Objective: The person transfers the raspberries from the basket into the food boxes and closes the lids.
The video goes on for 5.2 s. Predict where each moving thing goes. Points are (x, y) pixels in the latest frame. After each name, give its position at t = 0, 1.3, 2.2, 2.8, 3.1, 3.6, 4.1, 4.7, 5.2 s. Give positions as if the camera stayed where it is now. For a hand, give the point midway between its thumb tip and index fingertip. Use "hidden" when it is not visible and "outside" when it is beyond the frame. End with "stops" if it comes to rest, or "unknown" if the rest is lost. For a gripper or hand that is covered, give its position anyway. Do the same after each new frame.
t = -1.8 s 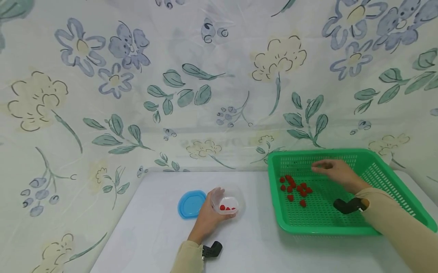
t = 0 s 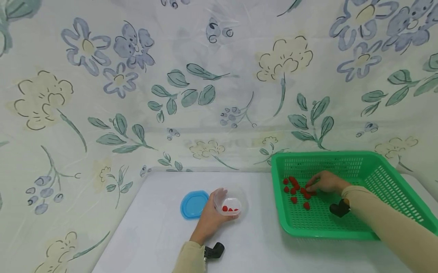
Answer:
red raspberry: (307, 188) (298, 174) (278, 180) (252, 187) (243, 190) (234, 193) (231, 195) (228, 199) (231, 203)
right hand: (295, 187) (282, 172) (263, 181) (239, 188) (230, 190) (222, 192) (219, 195) stops

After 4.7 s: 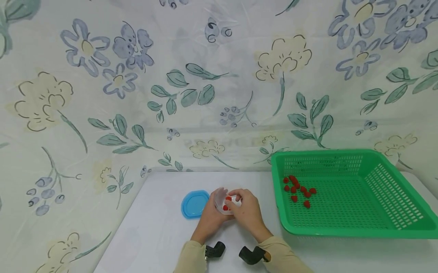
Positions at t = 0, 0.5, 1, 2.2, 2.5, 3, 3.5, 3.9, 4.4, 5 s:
red raspberry: (229, 199) (231, 203) (233, 207) stops
right hand: (217, 197) (218, 196) (224, 191) (266, 176) (275, 171) (290, 164) (296, 161) (298, 165) (300, 173) (301, 187)

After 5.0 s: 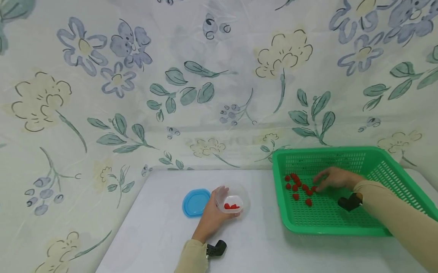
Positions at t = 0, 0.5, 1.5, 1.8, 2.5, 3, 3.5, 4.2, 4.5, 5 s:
red raspberry: (314, 189) (313, 189) (307, 171) (305, 169) (295, 175) (282, 180) (265, 184) (245, 190) (240, 192) (233, 192)
right hand: (302, 185) (302, 187) (293, 172) (292, 170) (280, 175) (268, 181) (252, 187) (234, 192) (228, 193) (222, 193)

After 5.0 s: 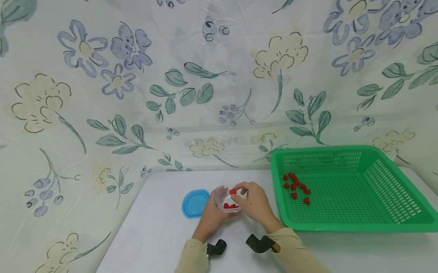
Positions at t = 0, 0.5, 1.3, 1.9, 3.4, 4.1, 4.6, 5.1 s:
red raspberry: (233, 192) (230, 195) (227, 200) stops
right hand: (222, 193) (219, 195) (218, 195) (228, 187) (271, 162) (278, 161) (280, 167) (283, 173)

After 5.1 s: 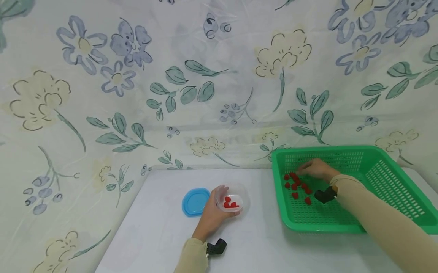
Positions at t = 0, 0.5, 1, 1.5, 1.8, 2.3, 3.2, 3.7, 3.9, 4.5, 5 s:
red raspberry: (296, 178) (296, 178) (295, 178) (295, 171) (293, 168) (288, 166) (273, 174) (260, 181) (255, 183) (239, 188) (233, 191)
right hand: (284, 172) (284, 178) (283, 176) (281, 170) (279, 167) (274, 165) (261, 175) (248, 182) (244, 183) (228, 188) (224, 190)

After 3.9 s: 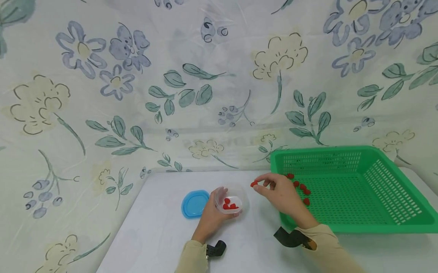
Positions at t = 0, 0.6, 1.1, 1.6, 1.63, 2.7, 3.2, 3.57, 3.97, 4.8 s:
red raspberry: (253, 184) (238, 190) (232, 193) (231, 195) (231, 195) (229, 202) stops
right hand: (243, 184) (227, 190) (223, 192) (221, 194) (221, 194) (220, 193) (224, 185) (237, 177) (254, 165) (272, 155)

